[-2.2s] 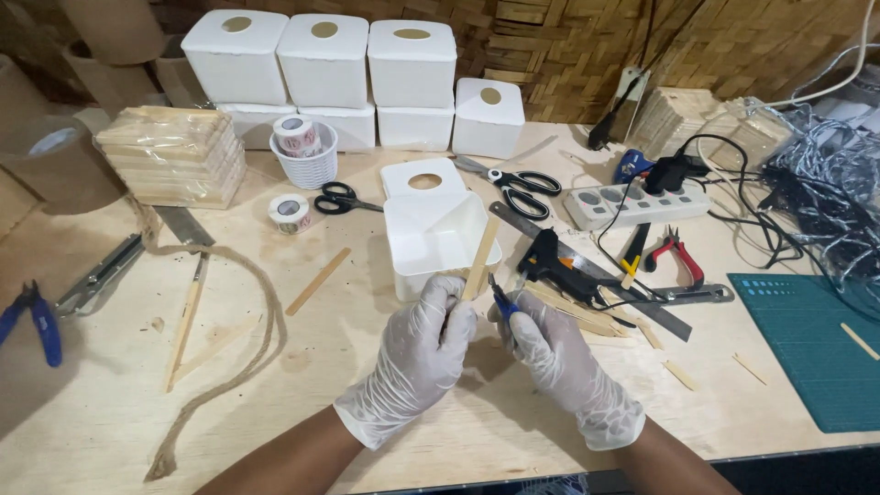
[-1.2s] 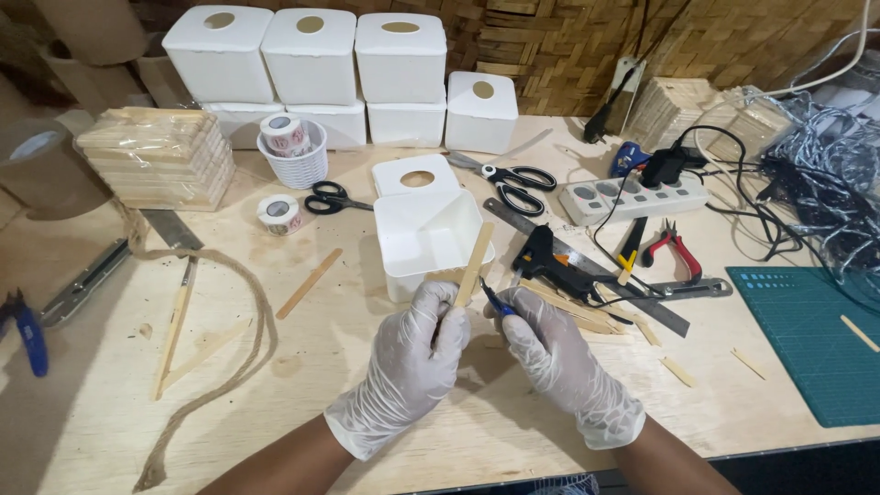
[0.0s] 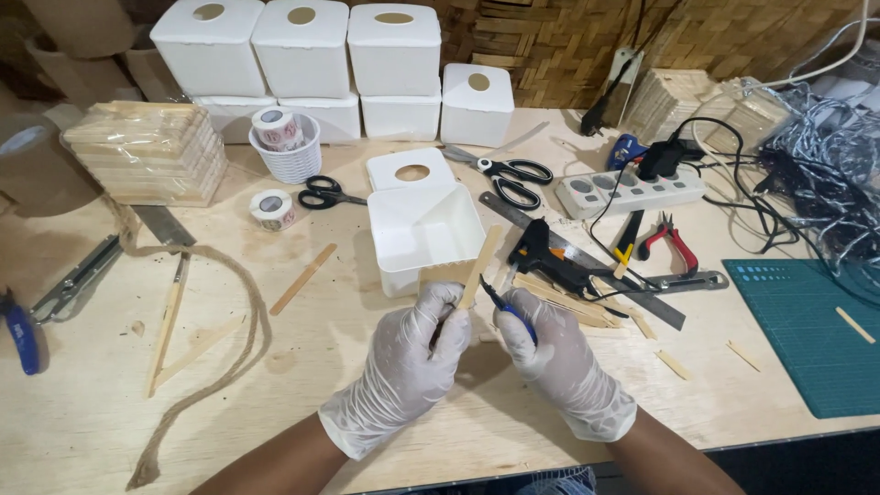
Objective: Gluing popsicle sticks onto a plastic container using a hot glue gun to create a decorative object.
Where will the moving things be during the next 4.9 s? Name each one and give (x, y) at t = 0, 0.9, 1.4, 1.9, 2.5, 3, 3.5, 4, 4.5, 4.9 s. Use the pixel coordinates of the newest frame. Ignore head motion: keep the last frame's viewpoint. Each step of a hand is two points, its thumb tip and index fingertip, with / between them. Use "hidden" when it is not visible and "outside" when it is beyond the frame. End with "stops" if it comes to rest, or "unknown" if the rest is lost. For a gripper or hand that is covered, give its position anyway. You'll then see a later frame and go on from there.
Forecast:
wooden popsicle stick: (480, 268) (467, 259) (467, 248) (474, 254) (479, 258) (481, 259) (483, 263) (490, 265) (509, 298) (514, 298)
blue-handled cutting pliers: (507, 311) (489, 307) (491, 294) (489, 299) (488, 300) (491, 299) (506, 306) (556, 258) (579, 253) (586, 249)
left hand: (462, 314)/(467, 303) (435, 280)/(447, 318) (444, 286)/(452, 302) (449, 291)/(453, 306) (453, 296)/(455, 310) (453, 298)/(455, 310) (458, 302)/(464, 314) (452, 295)/(457, 301) (484, 317)/(489, 330) (487, 318)/(494, 342)
right hand: (500, 314)/(509, 328) (500, 314)/(472, 312) (500, 302)/(479, 306) (498, 303)/(482, 322) (495, 301)/(486, 320) (494, 307)/(487, 318) (496, 311)/(499, 300) (513, 285)/(510, 270) (517, 275)/(529, 264) (522, 267)/(535, 254)

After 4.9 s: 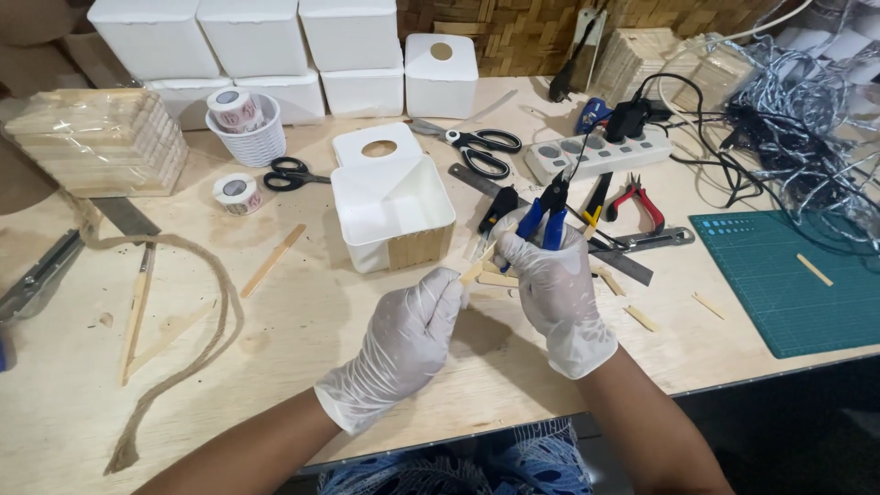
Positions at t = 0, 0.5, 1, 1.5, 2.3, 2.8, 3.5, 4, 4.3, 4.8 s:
wooden popsicle stick: (480, 264) (460, 252) (465, 259) (466, 261) (465, 262) (469, 267) (470, 270) (450, 297) (446, 298) (463, 314)
blue-handled cutting pliers: (547, 212) (495, 308) (475, 308) (475, 314) (471, 312) (474, 314) (483, 316) (483, 318) (485, 313) (566, 305)
left hand: (453, 285)/(462, 308) (424, 286)/(435, 311) (428, 294)/(438, 318) (428, 294)/(437, 316) (429, 297)/(439, 320) (431, 300)/(442, 324) (433, 303)/(446, 327) (440, 305)/(450, 326) (431, 311)/(440, 316) (450, 318)/(463, 313)
right hand: (487, 234)/(499, 221) (505, 310)/(477, 310) (482, 319)/(464, 328) (487, 322)/(459, 320) (481, 320)/(457, 321) (483, 320)/(459, 317) (484, 321)/(466, 320) (480, 325)/(474, 334) (474, 319)/(479, 311) (542, 313)/(561, 281)

